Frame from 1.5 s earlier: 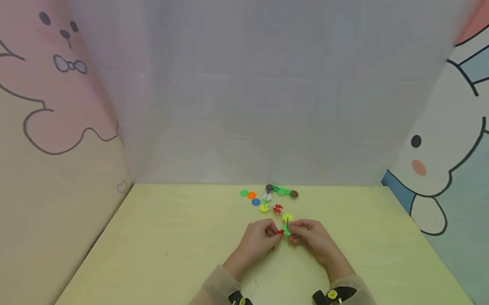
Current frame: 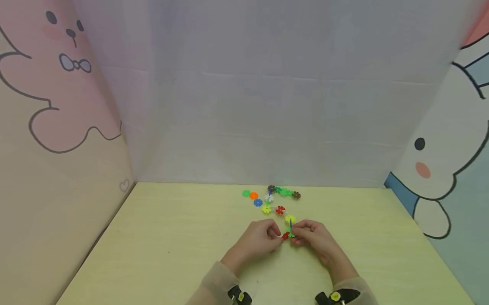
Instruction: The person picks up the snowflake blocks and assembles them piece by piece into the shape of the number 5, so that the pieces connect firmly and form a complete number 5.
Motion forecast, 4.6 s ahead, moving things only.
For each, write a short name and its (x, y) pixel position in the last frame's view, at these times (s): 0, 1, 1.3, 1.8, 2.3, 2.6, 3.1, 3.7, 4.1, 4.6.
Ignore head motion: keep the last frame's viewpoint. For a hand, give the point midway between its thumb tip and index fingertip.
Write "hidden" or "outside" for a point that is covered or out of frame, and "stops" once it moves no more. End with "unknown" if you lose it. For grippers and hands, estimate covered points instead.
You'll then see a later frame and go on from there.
blue snowflake block: (258, 202) (258, 203) (255, 214) (254, 212) (263, 226) (270, 239) (275, 241) stops
left hand: (279, 239) (256, 204) (256, 214) (252, 213) (261, 233) (268, 243) (274, 244) stops

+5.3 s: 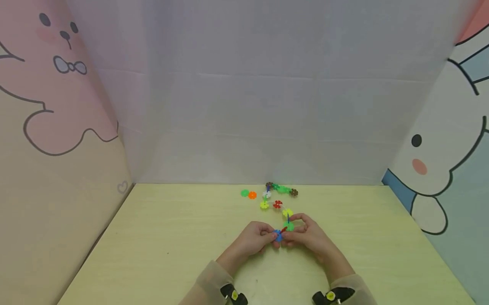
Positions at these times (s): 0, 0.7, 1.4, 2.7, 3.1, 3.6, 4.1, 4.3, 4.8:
green snowflake block: (244, 193) (244, 193) (244, 193) (245, 202) (254, 218) (269, 233) (272, 235) stops
left hand: (277, 238) (276, 237) (241, 202) (242, 205) (251, 220) (266, 234) (269, 238) stops

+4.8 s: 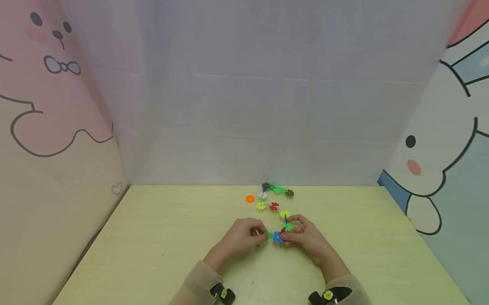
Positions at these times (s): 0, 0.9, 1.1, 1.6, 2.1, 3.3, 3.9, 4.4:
orange snowflake block: (250, 199) (250, 199) (250, 199) (250, 199) (250, 199) (251, 199) (251, 201) (248, 213)
left hand: (267, 238) (268, 241) (269, 241) (269, 240) (256, 225) (249, 201) (250, 202) (246, 216)

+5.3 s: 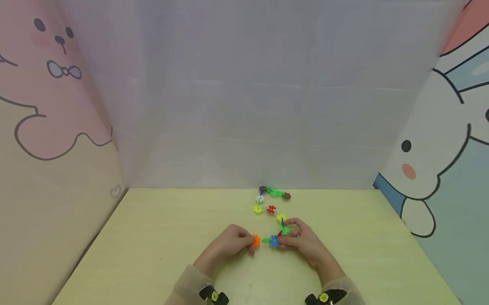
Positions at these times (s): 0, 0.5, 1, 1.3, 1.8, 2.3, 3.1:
multicolored snowflake block assembly: (271, 209) (271, 209) (271, 209) (271, 209) (272, 209) (272, 209) (259, 216)
blue snowflake block: (274, 241) (274, 241) (274, 240) (275, 239) (275, 240) (274, 240) (265, 248)
green snowflake block: (267, 241) (267, 241) (267, 240) (268, 239) (268, 239) (267, 240) (258, 247)
red snowflake block: (280, 234) (279, 234) (279, 233) (280, 233) (280, 233) (279, 234) (270, 241)
left hand: (254, 244) (255, 243) (257, 242) (257, 242) (258, 241) (250, 216) (241, 223)
right hand: (279, 232) (280, 232) (280, 231) (280, 231) (280, 231) (280, 231) (271, 239)

